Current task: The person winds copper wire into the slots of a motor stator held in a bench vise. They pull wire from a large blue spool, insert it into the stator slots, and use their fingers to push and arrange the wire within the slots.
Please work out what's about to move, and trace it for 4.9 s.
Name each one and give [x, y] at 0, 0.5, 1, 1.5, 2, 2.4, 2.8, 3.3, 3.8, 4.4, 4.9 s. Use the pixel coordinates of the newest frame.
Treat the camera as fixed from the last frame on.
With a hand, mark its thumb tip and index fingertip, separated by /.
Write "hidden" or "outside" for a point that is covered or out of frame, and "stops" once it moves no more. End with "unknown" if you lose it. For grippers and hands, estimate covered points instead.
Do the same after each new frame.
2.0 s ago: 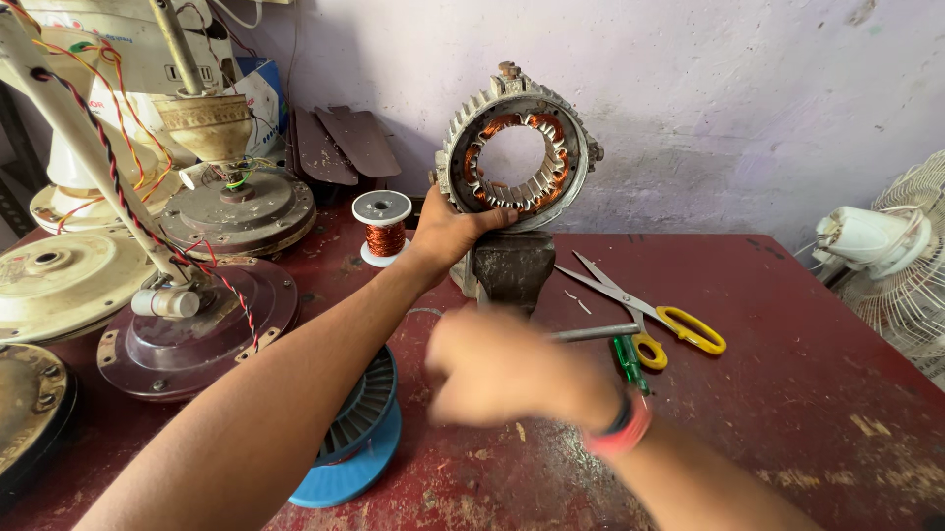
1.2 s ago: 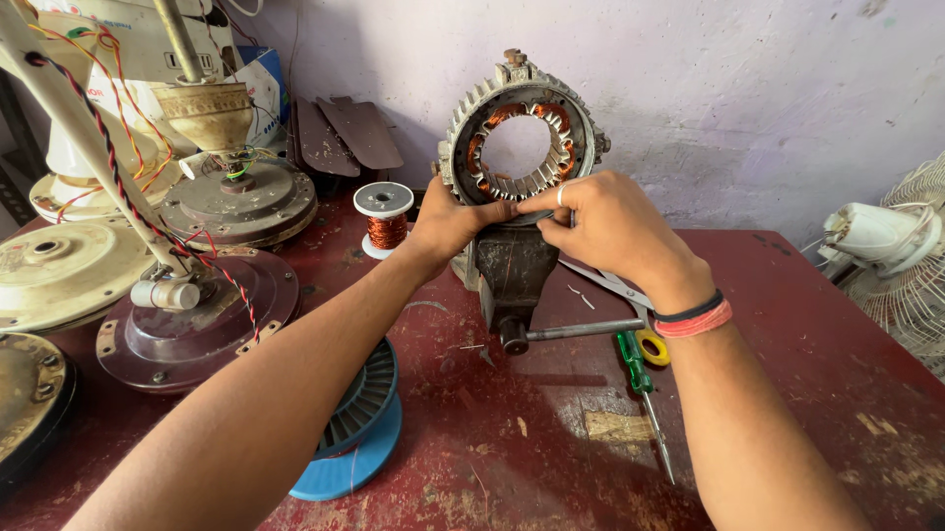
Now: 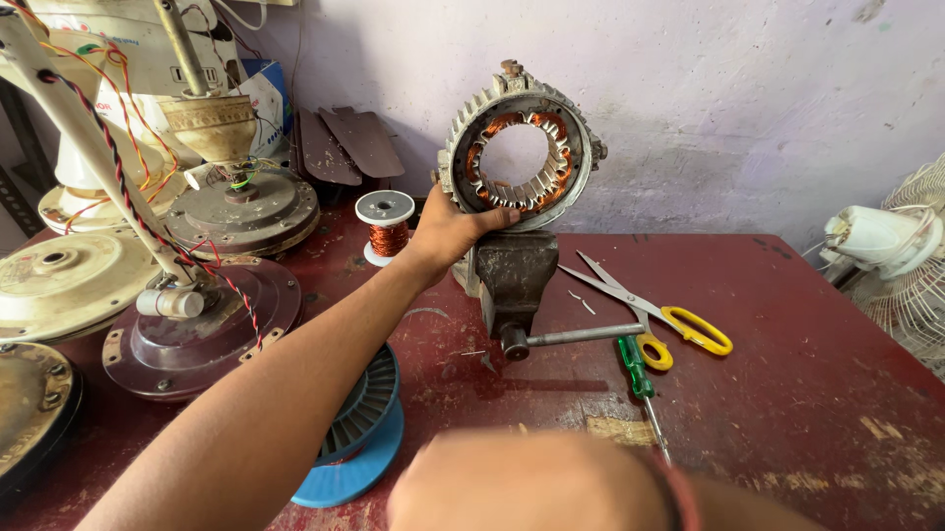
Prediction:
thin copper wire strand: hidden [500, 243] [524, 261] [530, 205] [522, 267] [519, 207] [519, 216] [515, 209] [521, 198] [513, 205] [520, 212]
left hand: [517, 217]/[499, 181] [510, 219]/[500, 184] [531, 221]/[496, 172] [519, 224]/[494, 181] [506, 197]/[486, 176] [504, 199]/[495, 179] [505, 201]/[496, 184] [489, 200]/[488, 172] [498, 200]/[497, 171] [488, 203]/[500, 176] [508, 204]/[494, 177]
right hand: outside [504, 237]/[535, 255] [530, 262]/[546, 281] [541, 197]/[537, 203] [542, 190]/[546, 194] [525, 196]/[533, 192] [526, 214]/[523, 207] [522, 209]/[521, 188] [525, 202]/[519, 175] [520, 205]/[512, 175] [520, 212]/[530, 202]

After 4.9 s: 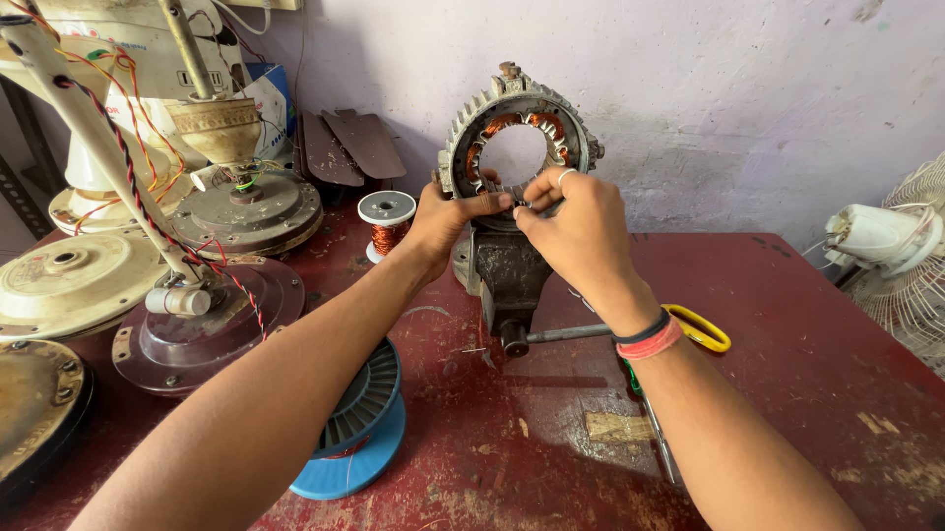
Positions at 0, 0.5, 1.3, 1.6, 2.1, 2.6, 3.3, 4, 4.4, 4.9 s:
thin copper wire strand: [517, 209] [510, 234] [519, 250] [526, 251] [515, 284] [521, 272] [517, 242] [515, 239] [516, 235] [520, 248]
left hand: [506, 202]/[493, 176] [505, 213]/[496, 183] [506, 212]/[503, 197] [505, 214]/[503, 196] [503, 214]/[503, 201] [505, 213]/[500, 196] [502, 211]/[486, 161] [505, 214]/[490, 177] [508, 209]/[491, 182] [509, 213]/[492, 185]
right hand: [517, 210]/[527, 200] [506, 237]/[523, 251] [522, 234]/[534, 245] [527, 241]/[547, 259] [552, 176]/[588, 199] [524, 200]/[534, 173] [523, 210]/[532, 165] [519, 210]/[529, 179] [522, 208]/[530, 175] [612, 144]/[615, 141]

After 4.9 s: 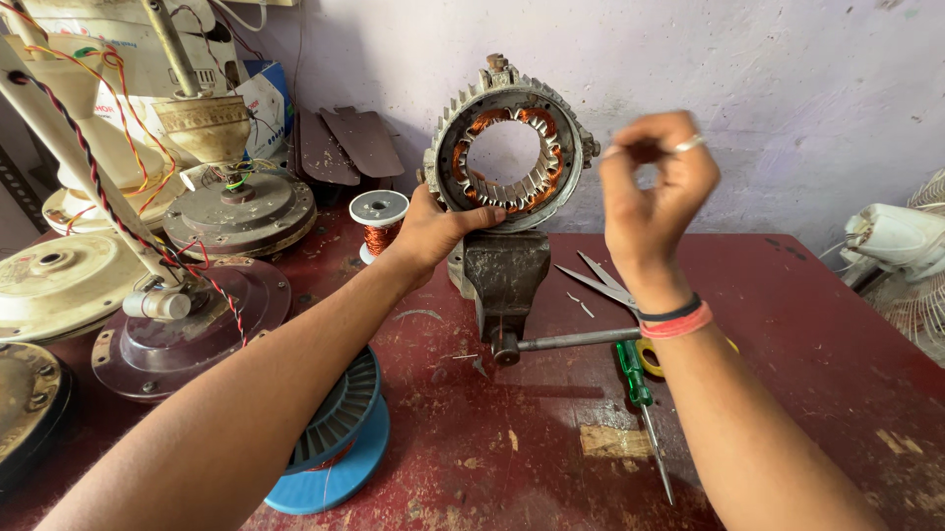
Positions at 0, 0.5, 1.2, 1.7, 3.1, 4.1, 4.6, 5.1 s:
thin copper wire strand: [511, 251] [509, 255] [475, 316] [518, 268] stops
right hand: [605, 141]/[608, 138] [520, 260]/[506, 248] [416, 466]/[407, 462] [583, 145]/[642, 99] [514, 212]/[530, 166] [519, 203]/[524, 169] [606, 145]/[592, 133] [548, 254]/[516, 234]

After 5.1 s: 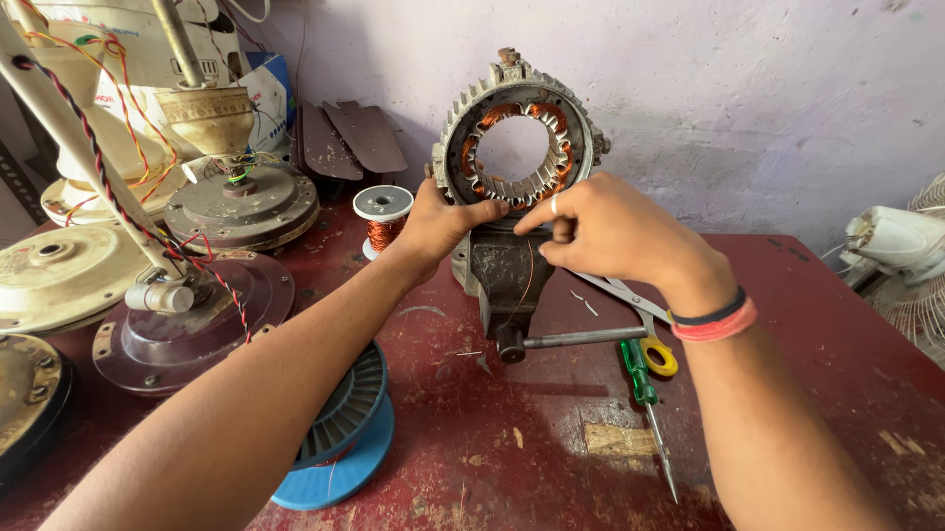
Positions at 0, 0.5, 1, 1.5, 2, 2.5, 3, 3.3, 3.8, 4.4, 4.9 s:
thin copper wire strand: [530, 268] [521, 263] [450, 335] [476, 314] [483, 313] [490, 276] [524, 276] [500, 332] [498, 326] [489, 334] [511, 227]
left hand: [502, 207]/[489, 181] [504, 209]/[497, 187] [502, 208]/[495, 176] [504, 206]/[473, 162] [527, 212]/[465, 160] [514, 214]/[474, 170] [505, 199]/[473, 170] [509, 200]/[486, 168] [517, 207]/[489, 171] [518, 209]/[483, 173] [514, 212]/[503, 182]
right hand: [554, 252]/[522, 231] [532, 231]/[520, 222] [471, 339]/[448, 346] [462, 481]/[437, 502] [445, 512]/[460, 494] [495, 259]/[505, 255] [556, 314]/[565, 308] [581, 445]/[573, 433] outside/[570, 514] [511, 518]/[548, 509] [510, 228]/[535, 228]

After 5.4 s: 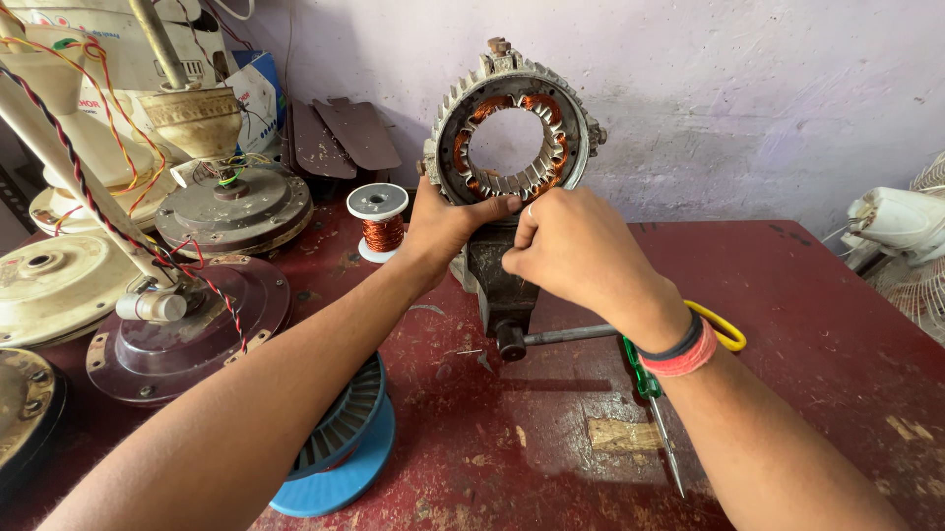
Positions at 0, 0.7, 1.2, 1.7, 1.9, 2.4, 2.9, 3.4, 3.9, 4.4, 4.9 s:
thin copper wire strand: [511, 254] [508, 198] [511, 193] [516, 206] [512, 198] [512, 185] [508, 190] [505, 192] [528, 202] [518, 209] [525, 242]
left hand: [516, 207]/[497, 171] [495, 201]/[486, 174] [502, 196]/[490, 176] [497, 193]/[465, 173] [499, 196]/[479, 174] [491, 208]/[485, 167] [478, 193]/[489, 160] [480, 201]/[488, 178] [500, 197]/[494, 178] [501, 203]/[500, 185] [503, 206]/[498, 188]
right hand: [514, 255]/[525, 254] [511, 192]/[511, 195] [517, 183]/[516, 186] [526, 207]/[522, 200] [518, 197]/[510, 185] [517, 183]/[504, 163] [515, 187]/[504, 169] [513, 189]/[491, 160] [537, 202]/[536, 187] [521, 209]/[521, 200] [532, 245]/[531, 244]

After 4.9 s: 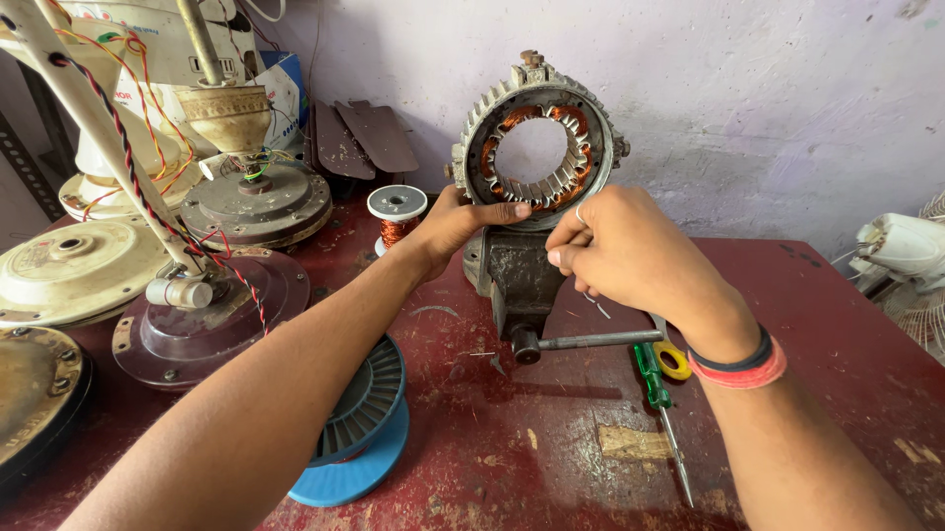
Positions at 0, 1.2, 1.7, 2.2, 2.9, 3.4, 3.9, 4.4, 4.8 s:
thin copper wire strand: [548, 248] [547, 263] [549, 271] [541, 252] [537, 264] stops
left hand: [526, 212]/[519, 195] [522, 218]/[516, 194] [520, 217]/[517, 196] [519, 217]/[509, 193] [522, 209]/[516, 191] [522, 209]/[511, 178] [523, 209]/[511, 167] [523, 211]/[512, 180] [525, 209]/[504, 178]
right hand: [555, 251]/[554, 250] [549, 266]/[553, 266] [552, 273]/[556, 280] [565, 248]/[567, 260] [545, 197]/[558, 171] [543, 205]/[556, 158] [542, 207]/[555, 164] [540, 207]/[551, 169] [537, 208]/[548, 172]

